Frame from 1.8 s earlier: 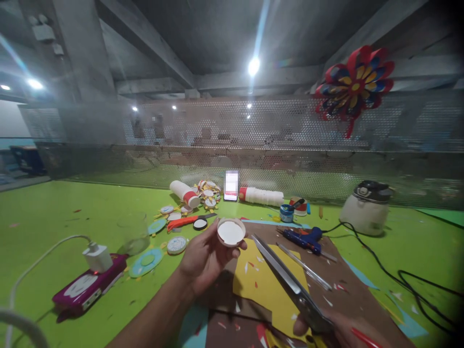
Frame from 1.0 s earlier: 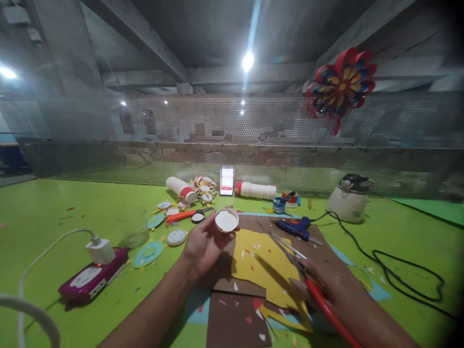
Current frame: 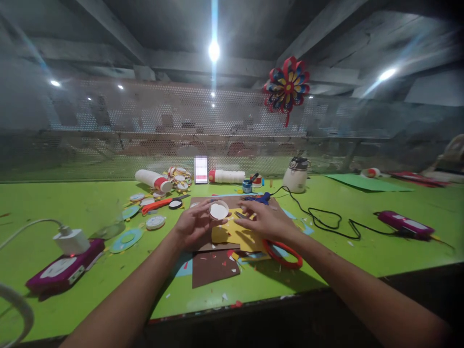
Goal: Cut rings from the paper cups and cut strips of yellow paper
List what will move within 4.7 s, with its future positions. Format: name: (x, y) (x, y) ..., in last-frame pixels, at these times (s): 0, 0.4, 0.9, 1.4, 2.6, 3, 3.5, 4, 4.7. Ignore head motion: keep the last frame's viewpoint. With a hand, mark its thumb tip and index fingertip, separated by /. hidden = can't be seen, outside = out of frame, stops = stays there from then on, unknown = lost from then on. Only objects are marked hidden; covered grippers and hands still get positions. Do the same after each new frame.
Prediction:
white paper cup base with red rim: (219, 210) (221, 214) (225, 214) (226, 215) (230, 214) (209, 214) (199, 218) (200, 215) (203, 212)
left hand: (212, 206)/(219, 201) (215, 208)/(224, 201) (214, 204)/(218, 204) (225, 214)/(228, 212) (172, 190)/(167, 183) (153, 188)/(145, 181) (164, 188)/(160, 184) (219, 209)/(221, 210) (220, 222)/(223, 224)
right hand: (237, 220)/(237, 208) (219, 226)/(216, 208) (224, 218)/(224, 208) (228, 224)/(229, 206) (232, 214)/(232, 205) (210, 215)/(209, 208) (207, 217)/(206, 207) (235, 245)/(236, 239) (241, 240)/(244, 245)

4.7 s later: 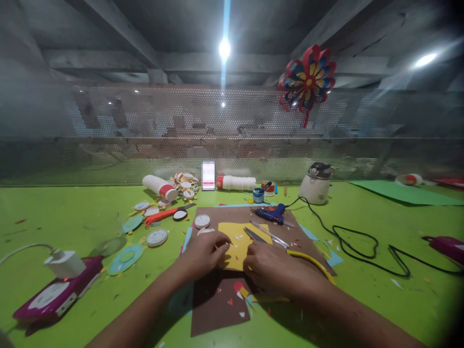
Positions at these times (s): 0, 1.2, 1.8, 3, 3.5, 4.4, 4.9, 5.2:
yellow paper sheet: (240, 247) (240, 247) (240, 247) (241, 238) (241, 240) stops
left hand: (227, 246)/(230, 246) (198, 218)/(197, 223) (194, 222)/(200, 210) (210, 232)/(217, 231) (218, 251)/(222, 253) (202, 222)/(204, 220) (190, 220)/(191, 225) (195, 224)/(195, 229)
right hand: (251, 269)/(255, 275) (247, 253)/(254, 259) (236, 273)/(245, 268) (247, 253)/(244, 260) (245, 259)/(240, 256) (246, 256)/(250, 259) (244, 254)/(249, 254) (242, 258)/(249, 261)

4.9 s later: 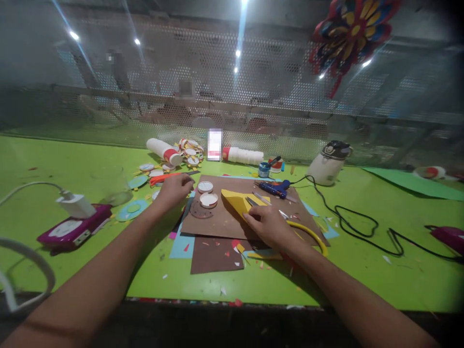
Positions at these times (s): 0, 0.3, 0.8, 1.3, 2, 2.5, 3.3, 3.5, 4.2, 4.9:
large scissors with red and yellow handles: (284, 224) (284, 224) (284, 224) (284, 224) (284, 224) (284, 224) (279, 228) (287, 228) (295, 230) (295, 230)
yellow paper sheet: (245, 207) (244, 206) (243, 206) (242, 207) (243, 206) (247, 201) (243, 216) (241, 213) (243, 190) (234, 172)
left hand: (193, 182)/(194, 188) (198, 186)/(198, 191) (194, 192)/(202, 189) (195, 194)/(203, 192) (197, 176)/(197, 184) (231, 192)/(228, 208) (232, 217)/(235, 209) (229, 214)/(233, 205) (230, 196)/(232, 186) (223, 184)/(224, 175)
right hand: (244, 218)/(248, 219) (241, 221)/(248, 225) (245, 219)/(251, 230) (245, 220)/(250, 232) (242, 219)/(249, 228) (246, 214)/(247, 224) (290, 244)/(275, 222) (297, 241)/(282, 217) (287, 219)/(281, 210) (267, 196)/(262, 190)

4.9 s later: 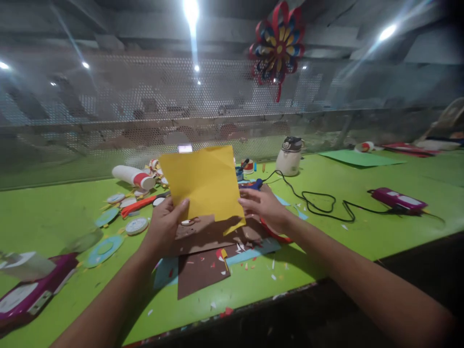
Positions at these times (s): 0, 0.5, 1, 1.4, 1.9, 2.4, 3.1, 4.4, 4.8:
yellow paper sheet: (204, 185) (206, 191) (204, 186) (212, 190) (223, 187) (207, 191) (211, 197) (201, 185) (196, 184)
left hand: (193, 200)/(195, 190) (194, 199)/(206, 197) (197, 202)/(203, 194) (206, 212)/(216, 204) (204, 210)/(219, 211) (204, 209)/(217, 213) (197, 205)/(206, 200) (198, 205)/(209, 197) (196, 203)/(209, 196)
right hand: (238, 200)/(234, 195) (230, 205)/(227, 206) (233, 225)/(225, 216) (235, 214)/(237, 226) (241, 228)/(238, 228) (244, 203)/(241, 195) (247, 215)/(236, 206) (248, 211)/(234, 197) (238, 211)/(232, 198)

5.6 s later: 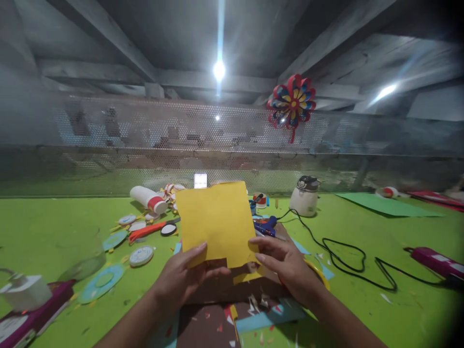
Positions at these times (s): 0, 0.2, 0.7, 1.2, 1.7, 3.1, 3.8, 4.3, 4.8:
large scissors with red and yellow handles: (301, 271) (301, 271) (301, 271) (301, 271) (301, 271) (301, 271) (282, 263) (299, 256) (321, 284)
yellow paper sheet: (216, 225) (219, 228) (220, 230) (230, 222) (241, 252) (221, 242) (227, 241) (227, 240) (224, 230)
right hand: (255, 257)/(250, 244) (255, 257)/(251, 243) (254, 259)/(251, 245) (259, 253)/(258, 238) (259, 250)/(260, 239) (244, 272)/(241, 260) (309, 290)/(285, 258) (298, 265)/(295, 258) (320, 291)/(311, 285)

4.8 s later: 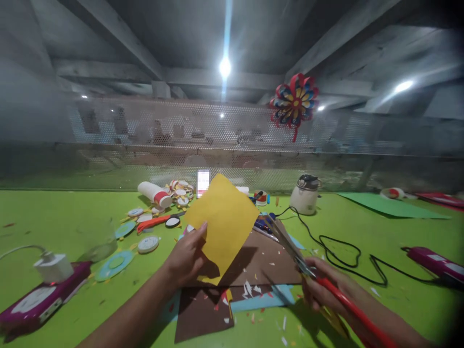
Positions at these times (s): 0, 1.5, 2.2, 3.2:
large scissors with red and yellow handles: (304, 269) hidden (315, 266) (315, 266)
yellow paper sheet: (222, 222) (241, 294) (255, 270) (252, 266)
left hand: (210, 225)/(220, 221) (237, 252)/(246, 239) (250, 326)/(243, 308) (239, 288)/(231, 304)
right hand: (305, 276)/(299, 273) (290, 283)/(282, 293) (287, 271)/(280, 275) (284, 283)/(287, 292)

